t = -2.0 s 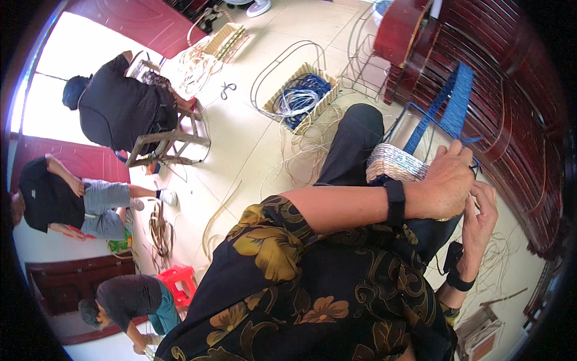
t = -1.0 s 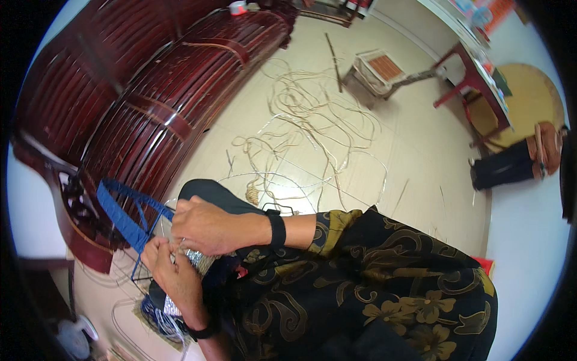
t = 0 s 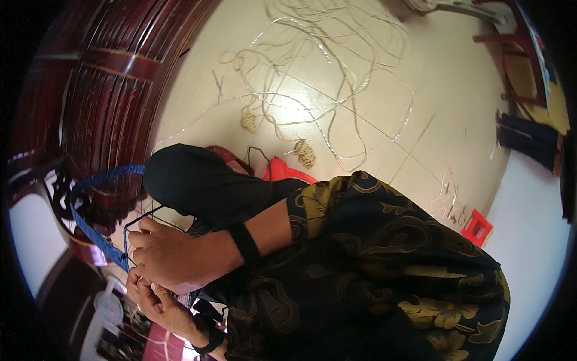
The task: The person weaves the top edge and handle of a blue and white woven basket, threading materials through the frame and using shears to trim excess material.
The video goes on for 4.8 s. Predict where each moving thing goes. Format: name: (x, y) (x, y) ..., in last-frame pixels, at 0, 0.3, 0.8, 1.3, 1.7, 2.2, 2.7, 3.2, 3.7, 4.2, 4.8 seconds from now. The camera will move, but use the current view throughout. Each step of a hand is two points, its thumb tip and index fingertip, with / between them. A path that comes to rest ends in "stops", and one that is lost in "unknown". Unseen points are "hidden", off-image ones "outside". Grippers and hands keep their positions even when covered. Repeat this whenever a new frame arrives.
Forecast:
blue, cream and silver woven basket: (167, 236) (175, 252) (212, 294) (209, 248) (201, 168) (183, 120) (183, 78) (189, 65) (203, 34) (206, 25) (209, 99)
blue-handled shears: (198, 303) (198, 303) (198, 303) (198, 303) (198, 303) (198, 303) (198, 303) (198, 303) (198, 303) (196, 299) (215, 303)
left hand: (161, 269)/(157, 262) (178, 301)/(167, 294) (207, 271)/(200, 270) (190, 229)/(172, 232) (218, 324)/(212, 325) (222, 274)/(221, 270) (216, 271)/(216, 269) (207, 270)/(203, 272) (206, 270)/(196, 277) (208, 268)/(199, 273) (239, 268)/(240, 269)
right hand: (164, 277)/(161, 266) (181, 302)/(177, 292) (210, 262)/(201, 264) (191, 190)/(188, 191) (144, 116)/(147, 114) (63, 70)/(84, 57) unknown

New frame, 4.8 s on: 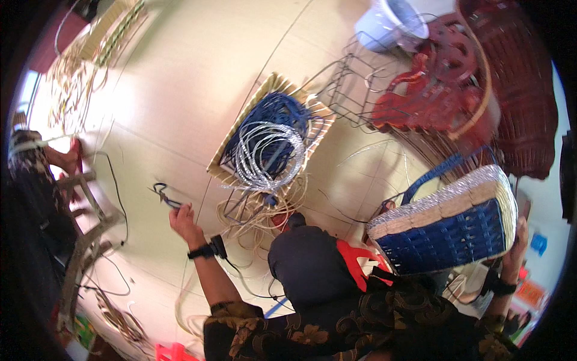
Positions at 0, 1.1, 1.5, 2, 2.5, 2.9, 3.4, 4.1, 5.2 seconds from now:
blue, cream and silver woven basket: (446, 219) (450, 223) (448, 224) (445, 227) (450, 227) (450, 240) (466, 242) (461, 235) (457, 229)
blue-handled shears: (164, 195) (517, 262) (523, 265) (518, 278) (530, 273) (529, 290) (531, 293) (525, 289) (511, 277)
left hand: (191, 199)/(188, 199) (395, 260)/(390, 259) (428, 279)/(427, 278) (447, 287)/(449, 284) (485, 269)/(490, 260) (491, 250)/(497, 245) (492, 225)/(485, 224) (483, 207)/(479, 211) (490, 190)/(487, 190)
right hand: (522, 216)/(519, 219) (475, 216)/(472, 218) (471, 212)/(468, 214) (467, 209)/(463, 209) (473, 210)/(469, 206) (474, 214)/(469, 211) (476, 214)/(472, 208) (482, 212)/(477, 207) (479, 270)/(472, 267)

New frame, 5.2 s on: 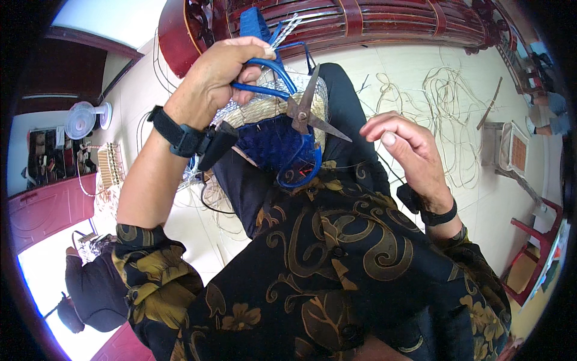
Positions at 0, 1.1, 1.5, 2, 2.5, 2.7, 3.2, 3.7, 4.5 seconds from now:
blue, cream and silver woven basket: (273, 117) (263, 116) (260, 112) (265, 115) (268, 115) (266, 115) (268, 112) (267, 116) (270, 118)
blue-handled shears: (296, 119) (292, 114) (347, 85) (383, 105) (398, 102) (458, 107) (361, 125) (330, 114) (334, 99)
left hand: (277, 43)/(280, 47) (274, 45)/(276, 47) (285, 65)/(282, 67) (290, 59)/(292, 58) (292, 56)/(295, 60) (295, 55)/(297, 60) (295, 59)/(297, 62) (302, 58)/(308, 61) (314, 56)/(319, 56)
right hand: (389, 129)/(380, 131) (288, 148)/(275, 108) (347, 104)/(319, 64) (363, 113)/(385, 106) (392, 115)/(419, 101) (451, 106)/(465, 76) (344, 129)/(360, 116) (305, 110)/(334, 104) (308, 93)/(337, 97)

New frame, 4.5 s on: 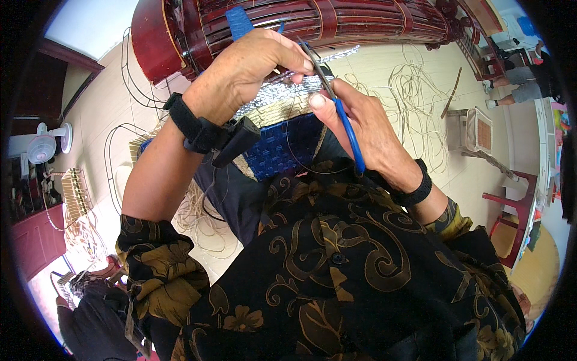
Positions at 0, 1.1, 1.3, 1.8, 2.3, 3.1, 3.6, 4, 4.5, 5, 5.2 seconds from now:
blue, cream and silver woven basket: (278, 122) (280, 121) (280, 119) (267, 122) (264, 138) (264, 138) (264, 138) (264, 138) (266, 131) stops
blue-handled shears: (335, 101) (347, 90) (375, 73) (368, 118) (336, 137) (319, 57) (104, 335) (179, 256) (158, 252) stops
left hand: (315, 60)/(317, 60) (311, 66)/(312, 69) (310, 67)/(309, 70) (272, 87)/(269, 91) (156, 120)/(155, 92) (224, 173)/(206, 121) (137, 258)/(137, 241) (187, 250)/(196, 255) (164, 237)/(168, 232) (184, 144)/(180, 125) (231, 114)/(239, 93)
right hand: (315, 95)/(334, 100) (326, 77)/(346, 84) (360, 62)/(374, 65) (369, 120)/(373, 113) (333, 141)/(336, 131) (341, 68)/(325, 36) (286, 93)/(253, 67) (360, 44)/(347, 36) (361, 82)/(355, 75) (305, 82)/(294, 63) (301, 82)/(293, 72)

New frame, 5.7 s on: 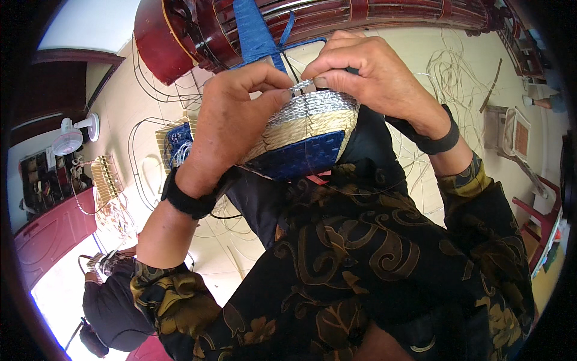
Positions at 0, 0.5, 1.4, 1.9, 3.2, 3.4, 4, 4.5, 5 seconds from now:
blue, cream and silver woven basket: (293, 128) (281, 138) (293, 136) (289, 136) (293, 126) (287, 127) (278, 125) (279, 125) (287, 126)
left hand: (292, 85)/(294, 78) (293, 81)/(295, 74) (290, 88)/(298, 79) (280, 94)/(276, 85) (301, 77)/(299, 78) (286, 81)/(284, 82) (277, 80)/(276, 80) (271, 84)/(275, 69) (283, 83)/(280, 87)
right hand: (327, 76)/(321, 67) (331, 141)/(316, 130) (301, 89)/(308, 84) (306, 71)/(318, 67) (318, 36)/(308, 37) (306, 72)/(310, 74) (407, 118)/(403, 129) (422, 104)/(408, 116) (322, 76)/(321, 67)

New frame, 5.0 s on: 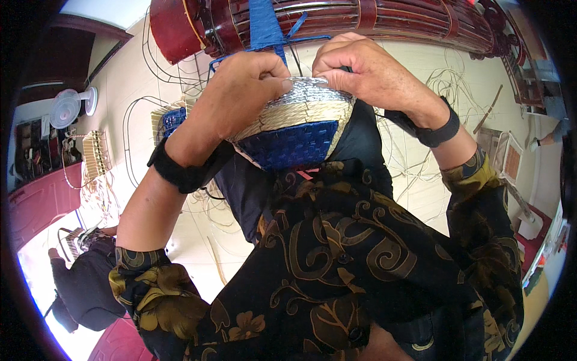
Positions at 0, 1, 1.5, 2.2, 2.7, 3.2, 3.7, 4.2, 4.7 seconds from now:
blue, cream and silver woven basket: (287, 117) (289, 120) (289, 120) (289, 118) (288, 120) (296, 120) (299, 122) (304, 125) (311, 129)
left hand: (289, 76)/(284, 80) (282, 59)/(280, 65) (287, 63)/(284, 70) (294, 72)/(294, 77) (286, 82)/(291, 74) (296, 85)/(295, 85) (304, 79)/(310, 69) (310, 89)/(313, 80) (306, 98)/(307, 89)
right hand: (326, 73)/(326, 66) (322, 83)/(328, 77) (325, 79)/(326, 71) (323, 68)/(321, 70) (324, 73)/(320, 70) (330, 102)/(324, 99) (331, 101)/(326, 100) (337, 108)/(331, 107) (345, 112)/(340, 111)

